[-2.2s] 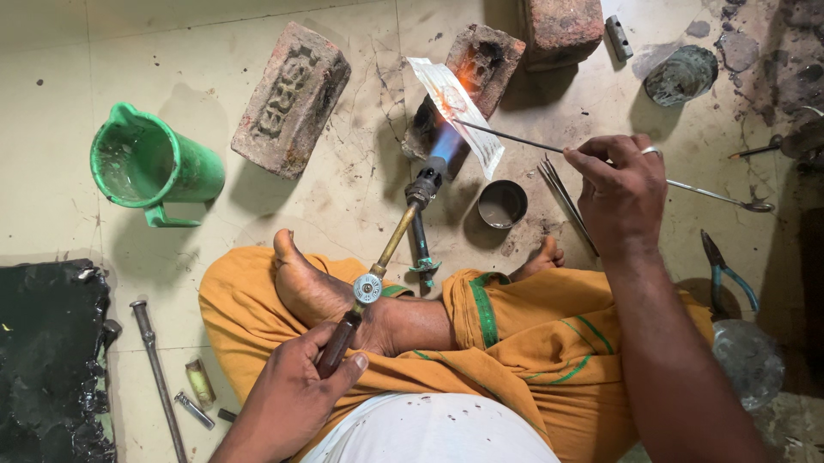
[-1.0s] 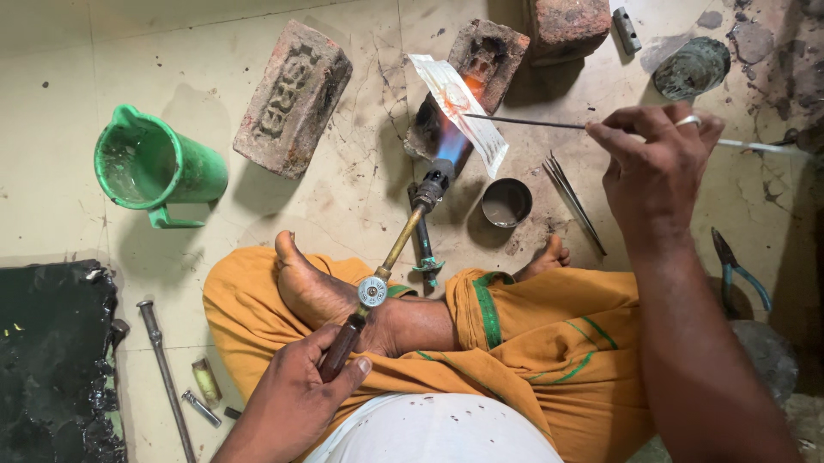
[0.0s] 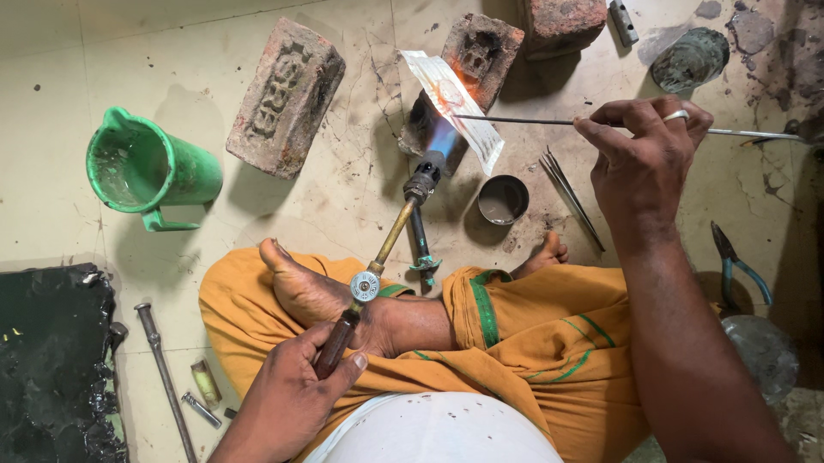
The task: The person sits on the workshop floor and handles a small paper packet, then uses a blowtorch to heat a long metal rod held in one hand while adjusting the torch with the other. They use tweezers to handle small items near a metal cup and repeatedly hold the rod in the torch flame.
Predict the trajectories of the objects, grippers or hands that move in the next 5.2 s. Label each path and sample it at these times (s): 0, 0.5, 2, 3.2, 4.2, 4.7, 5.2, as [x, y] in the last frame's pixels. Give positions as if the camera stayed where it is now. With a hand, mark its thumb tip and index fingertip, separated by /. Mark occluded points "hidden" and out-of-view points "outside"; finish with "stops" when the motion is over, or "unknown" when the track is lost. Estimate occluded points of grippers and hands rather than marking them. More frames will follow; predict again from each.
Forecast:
brass blowtorch with brown handle: [381, 258] [378, 259] [380, 262] [377, 260] [375, 260] [354, 253] [357, 254]
left hand: [364, 358]/[358, 345] [360, 359]/[358, 343] [363, 363]/[361, 345] [360, 361]/[354, 356] [357, 361]/[353, 348] [344, 357]/[338, 351] [349, 356]/[342, 349]

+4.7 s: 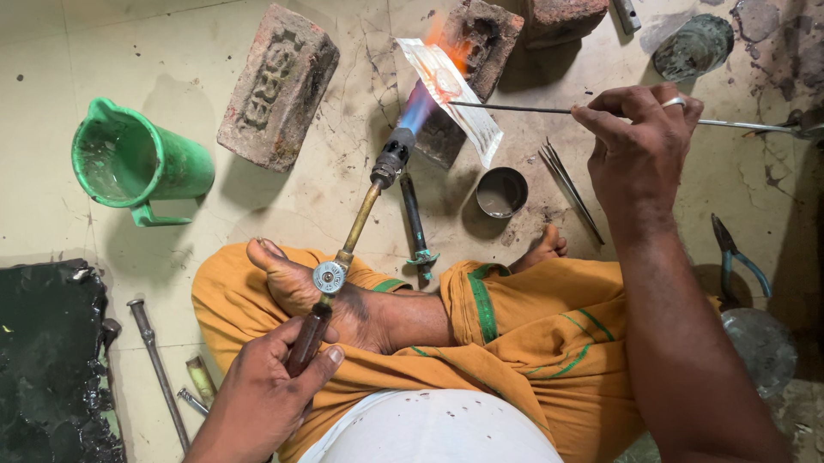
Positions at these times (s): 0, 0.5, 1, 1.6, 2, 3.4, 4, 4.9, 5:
brass blowtorch with brown handle: [349, 247] [352, 248] [360, 254] [368, 257] stops
left hand: [339, 353]/[333, 347] [344, 352]/[337, 345] [345, 359]/[341, 349] [352, 360]/[347, 352] stops

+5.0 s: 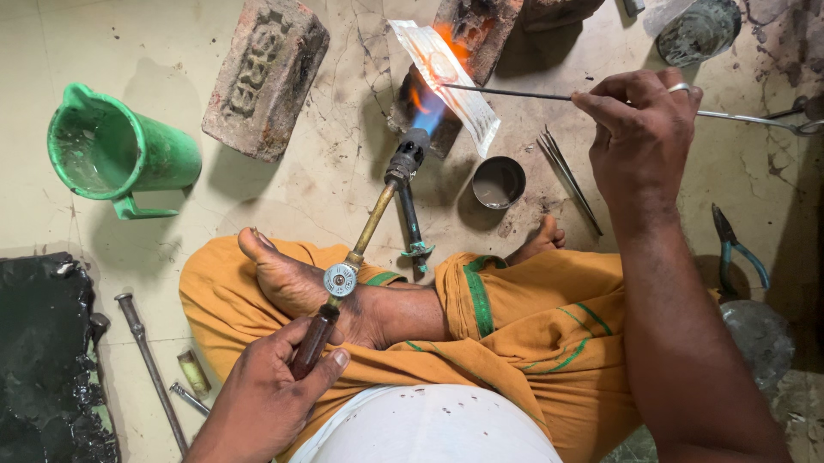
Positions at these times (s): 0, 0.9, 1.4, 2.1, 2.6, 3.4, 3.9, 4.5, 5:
brass blowtorch with brown handle: [359, 248] [310, 236] [335, 242] [361, 237] [366, 241] [365, 240] [365, 240] [361, 240] [358, 241]
left hand: [346, 356]/[341, 348] [315, 344]/[312, 345] [333, 349]/[328, 342] [350, 346]/[338, 340] [351, 348]/[340, 345] [352, 348]/[340, 342] [353, 348]/[341, 344] [350, 350]/[340, 347] [347, 351]/[336, 347]

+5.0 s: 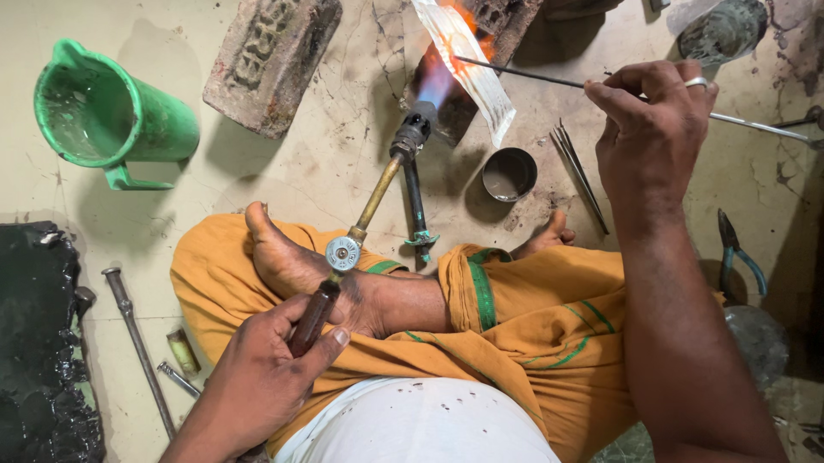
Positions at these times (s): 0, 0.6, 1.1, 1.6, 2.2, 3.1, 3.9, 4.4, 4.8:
brass blowtorch with brown handle: [362, 224] [174, 169] [366, 195] [377, 191] [256, 179] [322, 215] [330, 212] [390, 223] [386, 215]
long metal rod with loop end: [635, 98] [656, 86] [638, 91] [631, 93] [550, 162] [464, 234] [464, 234] [464, 234] [481, 225]
metal tweezers: [579, 177] [579, 177] [579, 177] [579, 177] [579, 177] [580, 170] [586, 166] [564, 179] [561, 202]
left hand: [345, 336]/[334, 331] [233, 292]/[241, 279] [343, 305]/[334, 307] [353, 295]/[344, 290] [288, 291]/[289, 278] [310, 328]/[310, 316] [323, 318]/[323, 302] [354, 321]/[351, 295] [357, 316]/[350, 296]
right hand: [613, 99]/[587, 102] [660, 105]/[633, 83] [621, 102]/[589, 89] [616, 108]/[581, 94] [568, 222]/[559, 208] [591, 160]/[603, 145] [600, 187]/[605, 169] [559, 211]/[566, 193] [516, 261]/[510, 236]

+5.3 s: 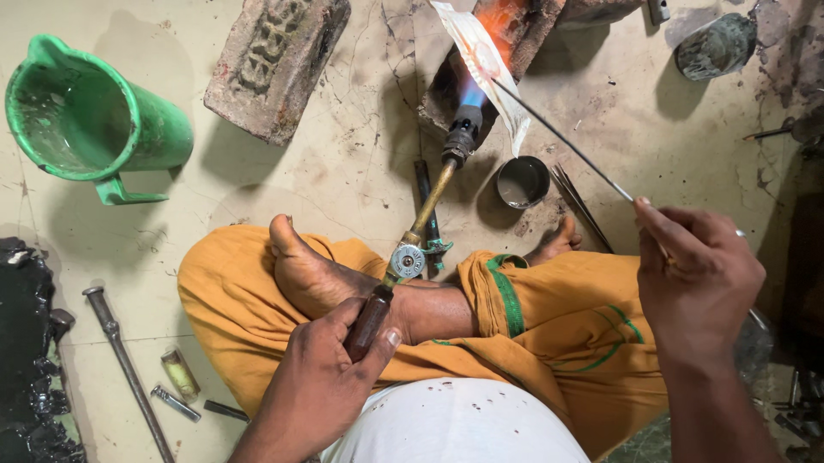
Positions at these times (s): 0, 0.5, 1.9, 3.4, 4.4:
brass blowtorch with brown handle: [417, 229] [414, 227] [417, 229] [411, 227] [383, 218]
long metal rod with loop end: [624, 193] [612, 179] [623, 178] stops
left hand: [396, 332]/[381, 318] [396, 326]/[377, 323] [394, 333]/[377, 325] [392, 329]/[371, 322] [372, 328]/[356, 320]
right hand: [645, 221]/[643, 206] [630, 202]/[622, 191] [638, 196]/[633, 192] stops

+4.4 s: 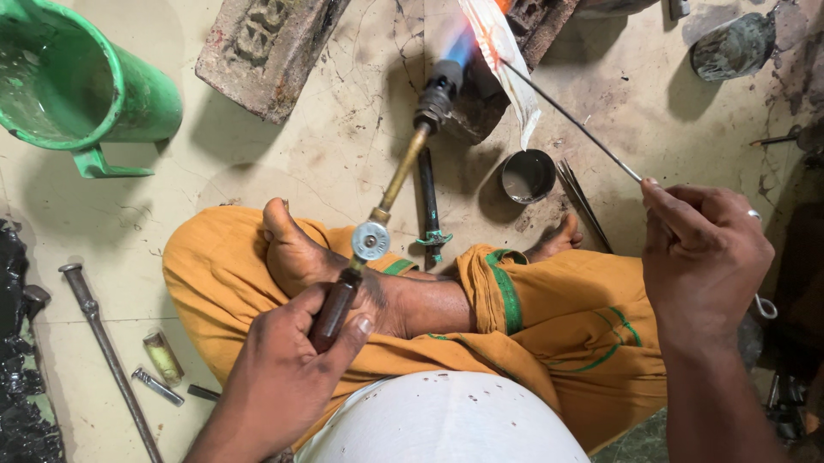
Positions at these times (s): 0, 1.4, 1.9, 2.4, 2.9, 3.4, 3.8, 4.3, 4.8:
brass blowtorch with brown handle: [385, 206] [408, 231] [335, 183] [364, 222] [374, 230] [376, 231] [375, 223] [360, 214] [357, 213]
long metal rod with loop end: [636, 176] [638, 179] [519, 239] [484, 244] stops
metal tweezers: [585, 207] [585, 207] [585, 207] [589, 208] [605, 185] [566, 195] [606, 189] [546, 69] [540, 70]
left hand: [369, 321]/[352, 311] [380, 340]/[368, 323] [344, 319]/[336, 316] [357, 342]/[348, 319] [369, 339]/[353, 314] [370, 339]/[355, 309] [367, 333]/[354, 318] [356, 327]/[343, 316] [356, 323]/[343, 314]
right hand: [651, 197]/[646, 193] [653, 200]/[651, 193] [540, 277]/[529, 247] [590, 205]/[598, 194] [604, 188]/[592, 177] [575, 210]/[562, 199] [603, 194]/[603, 181] [563, 86]/[562, 70] [553, 86]/[553, 68]

